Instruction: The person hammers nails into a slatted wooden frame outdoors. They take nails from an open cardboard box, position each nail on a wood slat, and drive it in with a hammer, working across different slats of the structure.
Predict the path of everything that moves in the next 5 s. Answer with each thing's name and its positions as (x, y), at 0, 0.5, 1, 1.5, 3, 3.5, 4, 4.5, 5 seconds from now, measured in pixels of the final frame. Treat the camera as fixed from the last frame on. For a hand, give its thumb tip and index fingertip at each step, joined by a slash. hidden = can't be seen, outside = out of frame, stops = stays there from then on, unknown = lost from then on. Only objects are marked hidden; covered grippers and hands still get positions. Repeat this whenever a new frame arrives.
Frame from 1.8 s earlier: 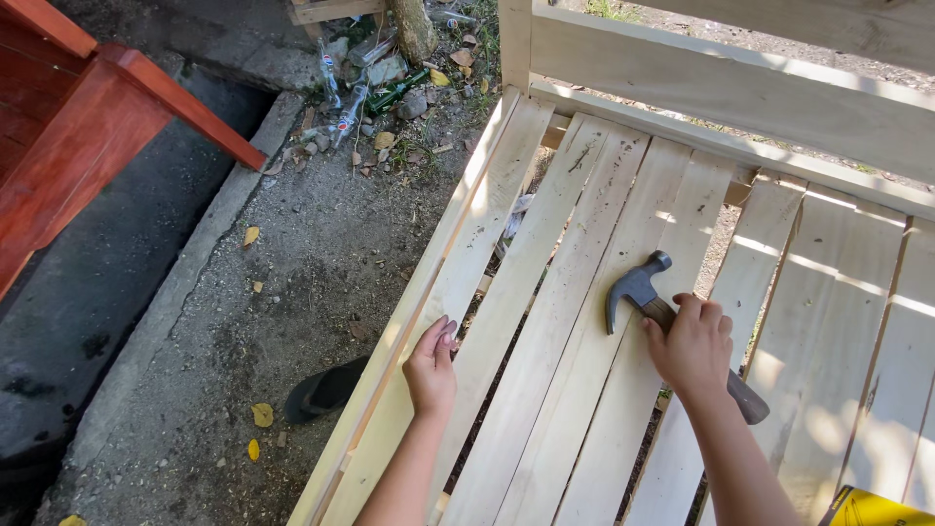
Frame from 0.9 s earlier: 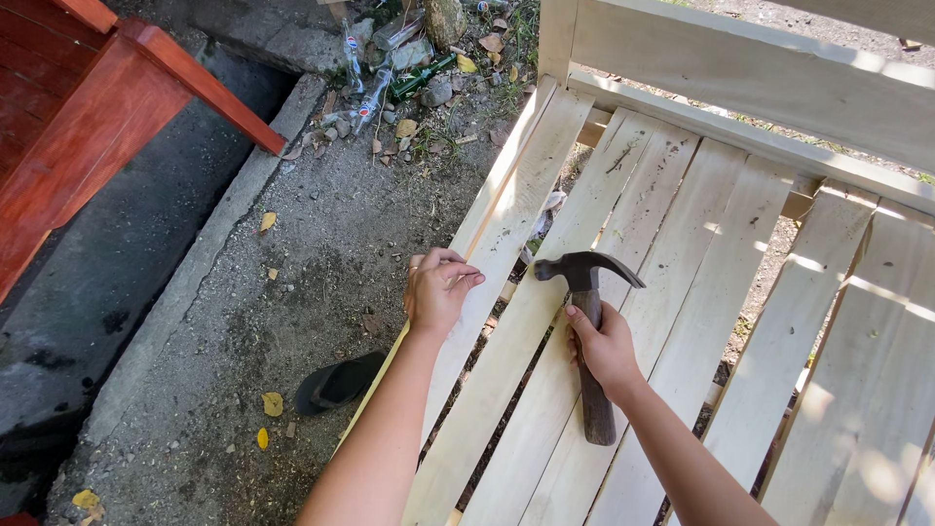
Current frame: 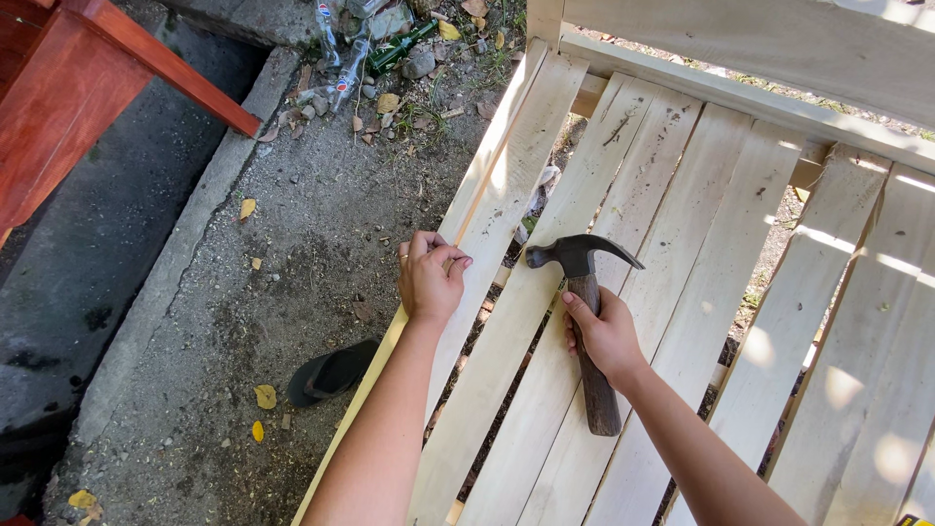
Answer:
claw hammer with wooden handle: (587, 311) (586, 311) (581, 309) (541, 287) (565, 289) outside outside (794, 323) (805, 337)
yellow cardboard box of nails: outside outside outside outside outside outside (870, 425) (642, 194) (661, 192)
left hand: (469, 261)/(462, 262) (473, 263)/(466, 265) (482, 266)/(471, 266) (486, 266)/(475, 263) (487, 285)/(440, 207) outside (847, 458)/(827, 490) (676, 212)/(656, 264) (628, 198)/(632, 191)
right hand: (564, 293)/(570, 309) (561, 295)/(568, 309) (554, 301)/(568, 309) (515, 289)/(537, 284) (542, 294)/(564, 293) outside outside (756, 297)/(761, 311) (772, 307)/(777, 328)

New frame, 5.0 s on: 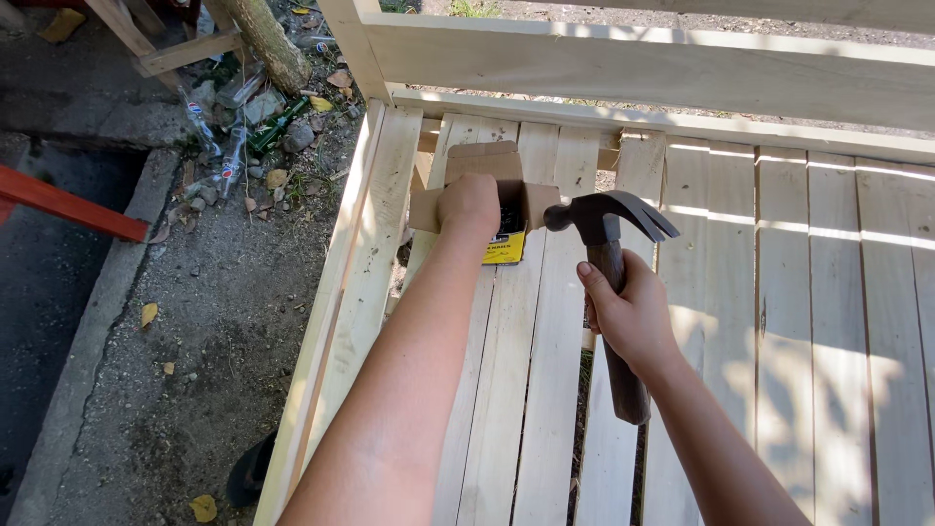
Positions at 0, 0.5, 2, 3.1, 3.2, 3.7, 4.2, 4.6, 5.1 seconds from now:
claw hammer with wooden handle: (609, 281) (588, 272) (519, 291) (512, 290) (512, 292) (456, 315) (460, 306) (474, 292) (588, 273)
left hand: (482, 210)/(485, 204) (482, 212)/(485, 206) (409, 304)/(405, 299) (413, 302)/(412, 300) (413, 301)/(412, 300) (413, 305)/(413, 301) (385, 304)/(377, 295) (383, 298)/(372, 292) (480, 178)/(486, 175)
right hand: (579, 265)/(592, 280) (558, 252)/(568, 270) (498, 293)/(518, 290) (493, 293)/(515, 292) (492, 296)/(517, 297) (438, 321)/(463, 316) (445, 315)/(464, 305) (453, 297)/(477, 292) (559, 263)/(577, 270)

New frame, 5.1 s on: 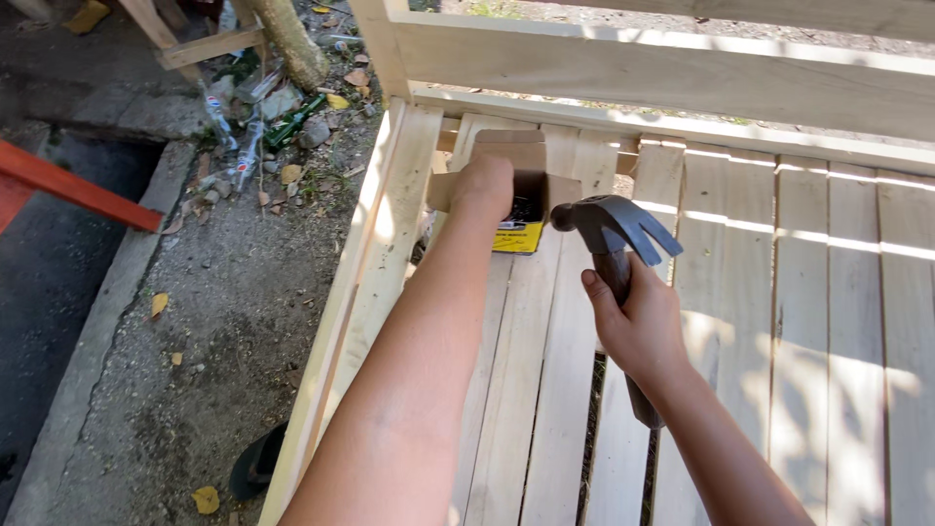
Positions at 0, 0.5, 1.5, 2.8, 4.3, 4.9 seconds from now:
claw hammer with wooden handle: (617, 283) (604, 291) (561, 330) stops
small steel nail: hidden hidden (411, 286) (482, 370) (477, 308) (483, 311)
left hand: (502, 182)/(508, 180) (494, 202)/(503, 190) (414, 279)/(416, 277) (489, 371)/(482, 375) (482, 307)/(479, 308) (487, 311)/(483, 313)
right hand: (587, 272)/(605, 279) (576, 282)/(594, 289) (537, 322)/(550, 329) (536, 325)/(555, 328) (536, 325)/(557, 328) (540, 327)/(559, 335)

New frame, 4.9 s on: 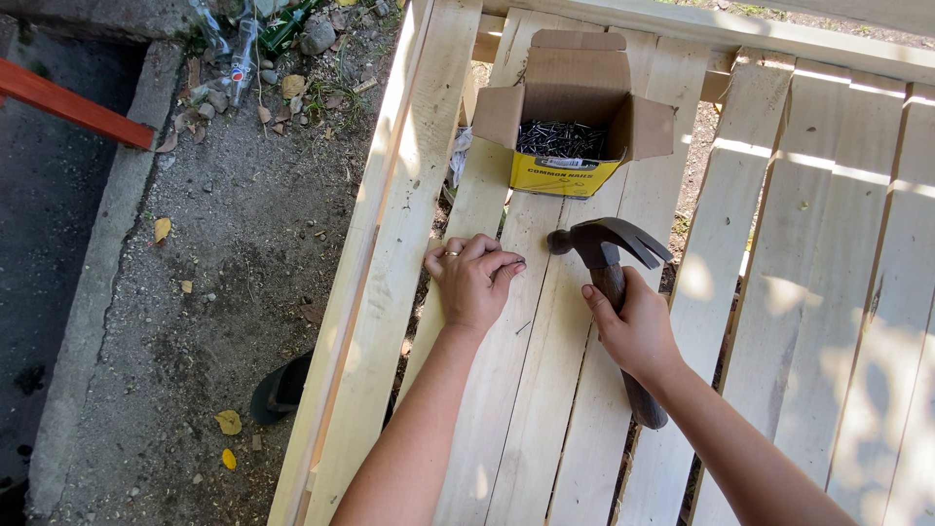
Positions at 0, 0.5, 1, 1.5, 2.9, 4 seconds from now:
claw hammer with wooden handle: (615, 297) (603, 292) (588, 297) (605, 296) (645, 312) (648, 316)
small steel nail: (523, 327) (523, 327) (523, 327) (523, 327) (557, 275) (569, 275)
left hand: (522, 264)/(517, 265) (525, 266)/(519, 268) (525, 264)/(520, 263) (464, 262)/(462, 228) (557, 272)/(561, 266) (566, 274)/(570, 270)
right hand: (585, 287)/(604, 296) (575, 291)/(597, 294) (564, 303)/(583, 296) (577, 297)/(593, 300) (626, 315)/(649, 308) (626, 317)/(649, 310)

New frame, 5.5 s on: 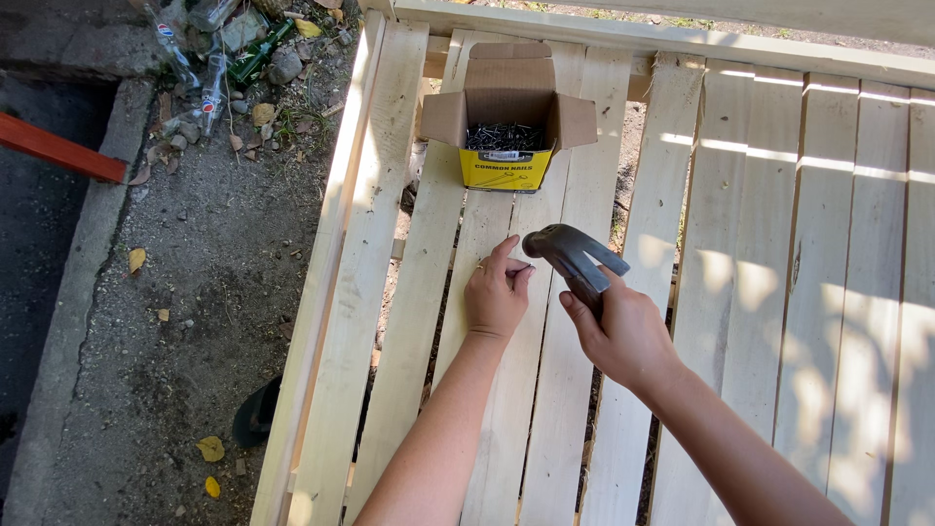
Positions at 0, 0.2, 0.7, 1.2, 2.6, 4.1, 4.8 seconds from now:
claw hammer with wooden handle: (592, 295) (588, 302) (588, 292) (636, 234) (664, 321) (652, 327) (630, 324)
left hand: (529, 269)/(514, 238) (525, 291)/(501, 255) (495, 285)/(490, 262) (492, 129)/(499, 117) (564, 266)/(569, 265) (567, 280)/(567, 260) (575, 285)/(572, 255)
right hand: (569, 299)/(585, 294) (562, 300)/(576, 291) (565, 291)/(586, 298) (604, 220)/(618, 240) (638, 306)/(654, 316) (631, 320)/(649, 317) (608, 322)/(631, 320)

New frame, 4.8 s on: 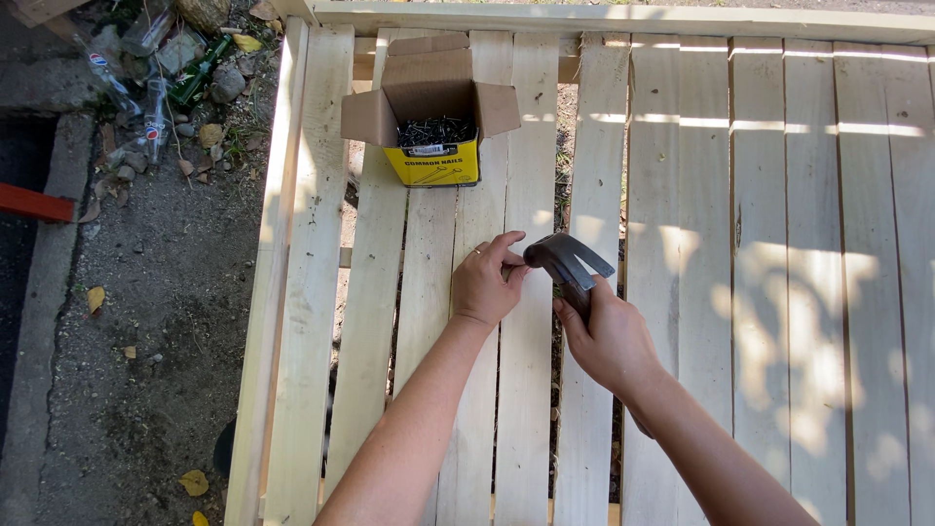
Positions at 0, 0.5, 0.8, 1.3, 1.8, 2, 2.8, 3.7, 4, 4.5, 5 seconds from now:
claw hammer with wooden handle: (580, 300) (586, 296) (578, 303) (600, 280) (594, 242) (577, 211) (680, 280) (663, 329) (608, 245) (620, 257) (683, 304)
left hand: (528, 268)/(522, 239) (531, 286)/(506, 229) (529, 288)/(506, 228) (517, 280)/(511, 232) (417, 108)/(420, 89) (431, 130)/(430, 113) (451, 104)/(457, 110) (524, 253)/(526, 242) (436, 127)/(427, 111) (422, 123)/(414, 102) (479, 144)/(479, 136)
right hand: (558, 300)/(582, 295) (563, 297)/(581, 293) (556, 296)/(578, 293) (575, 281)/(595, 291) (570, 238)/(583, 247) (551, 206)/(568, 220) (648, 259)/(657, 276) (643, 299)/(647, 317) (580, 222)/(587, 238) (591, 233)/(599, 251) (657, 274)/(660, 291)

